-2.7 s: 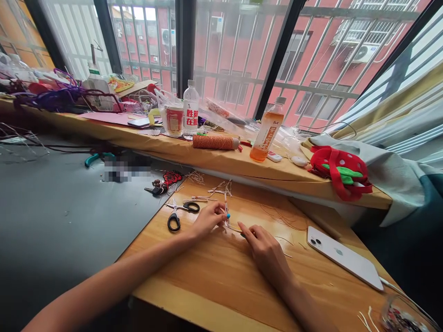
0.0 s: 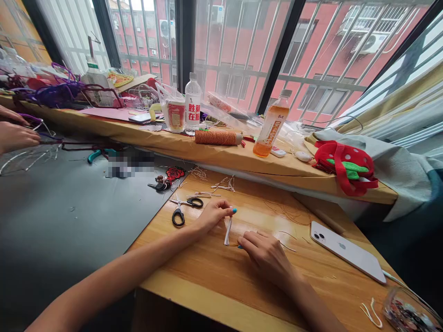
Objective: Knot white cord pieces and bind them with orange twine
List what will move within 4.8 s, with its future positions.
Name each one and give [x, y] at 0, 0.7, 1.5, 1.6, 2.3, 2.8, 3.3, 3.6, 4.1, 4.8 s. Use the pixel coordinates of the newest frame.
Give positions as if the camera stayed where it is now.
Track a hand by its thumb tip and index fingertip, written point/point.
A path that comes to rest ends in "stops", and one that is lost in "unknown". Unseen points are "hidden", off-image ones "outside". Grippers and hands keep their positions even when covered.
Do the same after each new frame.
golden crochet hook: [248, 246] [244, 243] [245, 241] [245, 240] [247, 238] [249, 236] [249, 235] [250, 234] [255, 232] [251, 230]
right hand: [244, 243]/[241, 248] [239, 244]/[237, 241] [241, 242]/[237, 240] [242, 243]/[236, 239] [243, 241]/[237, 237] [242, 239]/[238, 235] [244, 238]/[239, 236] [240, 237]/[237, 231] [245, 232]/[236, 228] [243, 231]/[237, 227]

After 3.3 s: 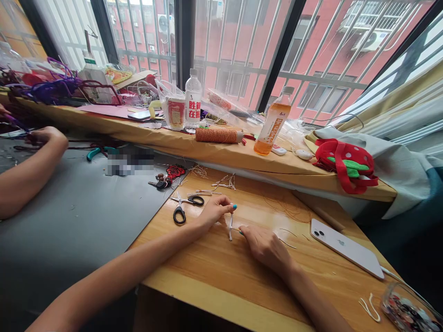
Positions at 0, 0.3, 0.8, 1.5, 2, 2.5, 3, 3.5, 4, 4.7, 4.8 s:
knotted white cord piece: [230, 225] [230, 224] [231, 226] [232, 227] [233, 229] [232, 228] [233, 229] [233, 228] [232, 228] [244, 216] [244, 217]
golden crochet hook: [251, 232] [251, 231] [257, 229] [253, 227] [255, 229] [260, 224] [258, 225] [260, 225] [257, 227] [262, 220] [263, 221]
left hand: [238, 204]/[232, 210] [238, 204]/[232, 209] [239, 207]/[233, 211] [238, 209]/[234, 212] [237, 206]/[237, 213] [239, 207]/[238, 213] [239, 208]/[238, 213] [238, 207]/[238, 212] [238, 208]/[239, 213] [239, 220]/[243, 220] [240, 221]/[243, 221]
right hand: [246, 235]/[240, 233] [241, 234]/[238, 229] [247, 230]/[237, 225] [245, 228]/[238, 224] [243, 228]/[239, 222] [247, 224]/[240, 220] [247, 226]/[240, 222] [245, 224]/[241, 218] [248, 224]/[242, 221] [252, 221]/[245, 221] [252, 223]/[244, 222]

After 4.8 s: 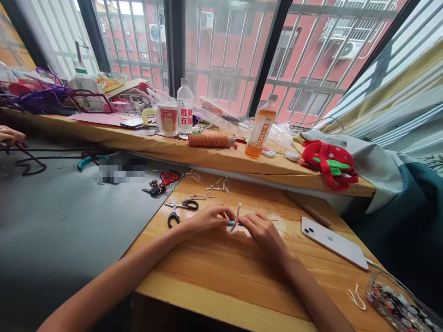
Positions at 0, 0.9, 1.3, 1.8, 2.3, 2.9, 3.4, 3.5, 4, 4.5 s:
knotted white cord piece: [237, 219] [231, 212] [234, 209] [230, 211] [233, 210] [235, 210] [234, 210] [238, 208] [234, 212] [238, 210]
golden crochet hook: [255, 221] [245, 223] [248, 221] stops
right hand: [244, 224]/[237, 223] [236, 223]/[231, 225] [240, 220]/[236, 220] [238, 223]/[234, 223] [239, 221]/[234, 219] [239, 223]/[233, 221] [239, 222]/[233, 226] [240, 221]/[236, 228] [239, 224]/[239, 235] [241, 222]/[238, 231]

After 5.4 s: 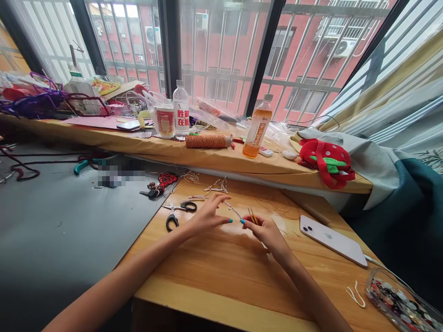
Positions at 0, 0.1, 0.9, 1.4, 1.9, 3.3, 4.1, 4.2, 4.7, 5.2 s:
knotted white cord piece: [235, 212] [237, 207] [226, 212] [231, 211] [223, 206] [226, 210] [229, 210] stops
golden crochet hook: [254, 219] [255, 218] [246, 223] [258, 231] [246, 232] [254, 230] [256, 226] [256, 227] [256, 229] [252, 230]
left hand: [230, 220]/[232, 200] [230, 215]/[227, 197] [223, 216]/[235, 211] [236, 212]/[237, 224] [227, 206]/[225, 211] [228, 210]/[228, 217] [231, 214]/[230, 217] [232, 215]/[230, 216] [233, 220]/[232, 221] [233, 221]/[231, 222]
right hand: [242, 221]/[241, 224] [246, 218]/[244, 220] [244, 223]/[240, 222] [244, 221]/[243, 225] [236, 231]/[230, 226] [242, 225]/[237, 219] [245, 225]/[239, 223] [246, 224]/[241, 224] [241, 228]/[240, 231] [248, 230]/[242, 234]

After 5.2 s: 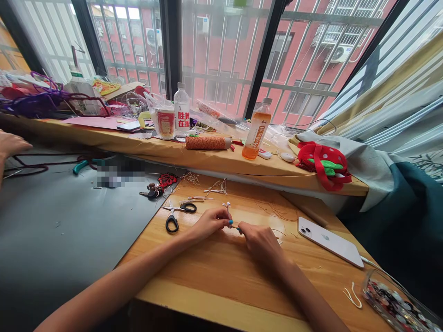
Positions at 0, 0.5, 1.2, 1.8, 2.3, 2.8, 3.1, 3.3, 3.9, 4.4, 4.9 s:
left hand: [233, 222]/[231, 223] [234, 226]/[232, 222] [232, 216]/[230, 220] [232, 217]/[228, 222] [231, 216]/[229, 221] [231, 217]/[227, 217] [230, 214]/[226, 216] [229, 213]/[225, 215] [230, 213]/[225, 215] [230, 217]/[225, 218] [233, 223]/[230, 225]
right hand: [247, 231]/[241, 235] [241, 224]/[241, 229] [244, 227]/[240, 229] [240, 230]/[237, 231] [240, 227]/[235, 225] [242, 225]/[238, 222] [242, 227]/[235, 220] [245, 225]/[236, 218] [245, 225]/[236, 218] [241, 227]/[236, 226] [239, 230]/[238, 235]

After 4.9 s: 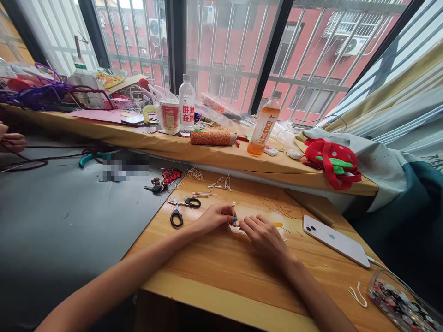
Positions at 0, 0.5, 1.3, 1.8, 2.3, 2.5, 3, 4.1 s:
knotted white cord piece: [235, 214] [237, 214] [235, 212] [234, 210] [235, 214] [232, 223] [230, 223] [230, 217]
golden crochet hook: [260, 225] [256, 227] [259, 225] [259, 224] [258, 221] [257, 221] [256, 227] [251, 227]
left hand: [238, 220]/[235, 221] [239, 219]/[237, 221] [239, 216]/[235, 220] [239, 214]/[236, 218] [235, 210]/[232, 219] [233, 205]/[232, 208] [234, 212]/[232, 217] [231, 206]/[231, 211]
right hand: [244, 227]/[243, 231] [251, 224]/[242, 226] [248, 224]/[244, 226] [245, 225]/[242, 226] [247, 223]/[241, 222] [248, 225]/[240, 222] [245, 231]/[235, 229] [241, 229]/[237, 223]

